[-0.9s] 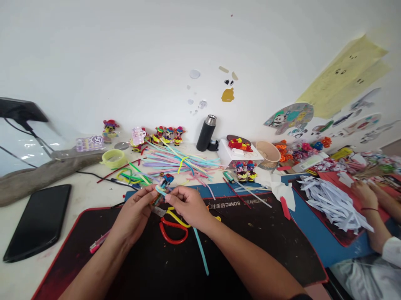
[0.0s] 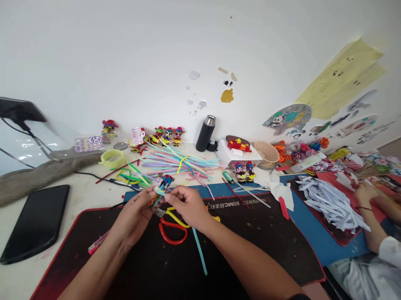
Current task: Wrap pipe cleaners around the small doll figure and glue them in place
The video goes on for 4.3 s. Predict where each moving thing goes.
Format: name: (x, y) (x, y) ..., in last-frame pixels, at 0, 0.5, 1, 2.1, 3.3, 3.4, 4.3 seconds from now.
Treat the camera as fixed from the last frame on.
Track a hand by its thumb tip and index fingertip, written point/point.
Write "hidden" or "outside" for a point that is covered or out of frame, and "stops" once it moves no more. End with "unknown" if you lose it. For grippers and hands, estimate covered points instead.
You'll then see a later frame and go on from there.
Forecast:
left hand: (159, 191)/(157, 191) (162, 192)/(165, 192) (164, 192)/(170, 194) (168, 194)/(164, 194) (167, 193)/(162, 187) (168, 192)/(163, 187) (163, 191)/(162, 188)
right hand: (162, 195)/(168, 202) (164, 194)/(173, 201) (164, 195)/(171, 198) (170, 190)/(176, 196) (166, 194)/(170, 203) (166, 194)/(169, 203) (167, 195)/(165, 205)

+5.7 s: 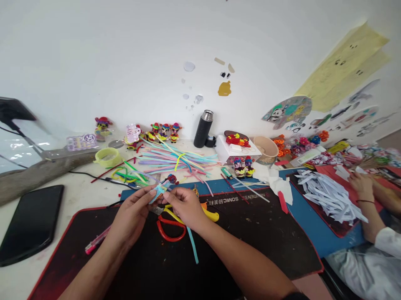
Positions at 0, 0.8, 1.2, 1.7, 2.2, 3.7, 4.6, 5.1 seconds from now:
small doll figure: (164, 187) (165, 187) (164, 188) (166, 186) (165, 184) (155, 182) (157, 186) (160, 186)
light blue pipe cleaner: (190, 233) (190, 230) (189, 230) (190, 230) (188, 230) (160, 192) (158, 189) (160, 188)
left hand: (158, 190)/(158, 188) (159, 193)/(160, 190) (160, 193)/(162, 188) (161, 189)/(162, 188) (167, 201)/(159, 186) (154, 186)/(151, 181) (154, 188)/(154, 186) (156, 189)/(156, 187)
right hand: (162, 191)/(165, 203) (164, 192)/(170, 195) (164, 192)/(167, 193) (166, 190)/(170, 195) (163, 188)/(169, 195) (159, 193)/(157, 204) (157, 191)/(157, 201) (160, 190)/(162, 201)

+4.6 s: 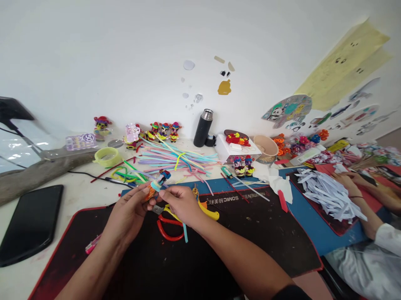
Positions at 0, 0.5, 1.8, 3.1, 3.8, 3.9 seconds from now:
left hand: (154, 187)/(154, 186) (156, 189)/(157, 187) (157, 188)/(162, 190) (161, 189)/(156, 184) stops
right hand: (157, 190)/(158, 201) (160, 190)/(162, 201) (163, 189)/(162, 192) (162, 189)/(164, 193) (166, 190)/(167, 196) (165, 189)/(168, 195)

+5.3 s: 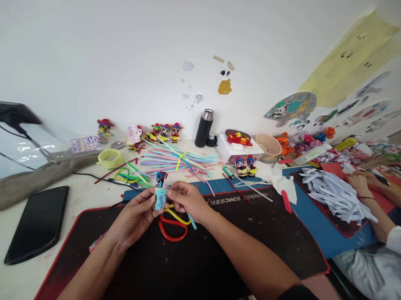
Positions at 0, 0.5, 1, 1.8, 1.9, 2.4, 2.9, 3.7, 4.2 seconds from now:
small doll figure: (160, 189) (159, 191) (160, 187) (161, 182) (160, 182) (158, 183) (155, 181) (158, 185) (160, 187)
light blue pipe cleaner: (161, 194) (158, 197) (159, 193) (160, 187) (159, 186) (158, 188) (156, 188) (158, 187) (160, 188)
left hand: (160, 199)/(157, 191) (160, 201)/(160, 195) (156, 188)/(157, 187) (165, 197)/(157, 188) (162, 194)/(154, 187) (159, 190)/(153, 186) (157, 187)/(150, 185) (155, 189)/(151, 185) (158, 193)/(156, 186)
right hand: (165, 192)/(171, 195) (163, 197)/(159, 197) (162, 192)/(164, 192) (161, 190)/(167, 191) (162, 189)/(167, 194) (161, 193)/(162, 199) (161, 192)/(158, 200) (164, 190)/(163, 196) (163, 188)/(169, 196)

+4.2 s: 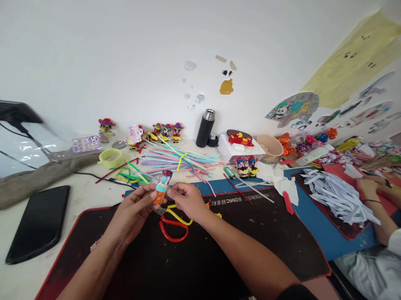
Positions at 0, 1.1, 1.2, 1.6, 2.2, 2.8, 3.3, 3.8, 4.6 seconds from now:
left hand: (160, 193)/(157, 186) (160, 192)/(161, 191) (157, 189)/(160, 188) (162, 193)/(157, 188) (161, 190)/(156, 183) (158, 191)/(156, 183) (157, 191)/(156, 185) (158, 193)/(157, 186) (161, 195)/(163, 192)
right hand: (165, 189)/(170, 197) (160, 190)/(167, 194) (159, 189)/(169, 192) (156, 191)/(166, 192) (162, 191)/(167, 197) stops

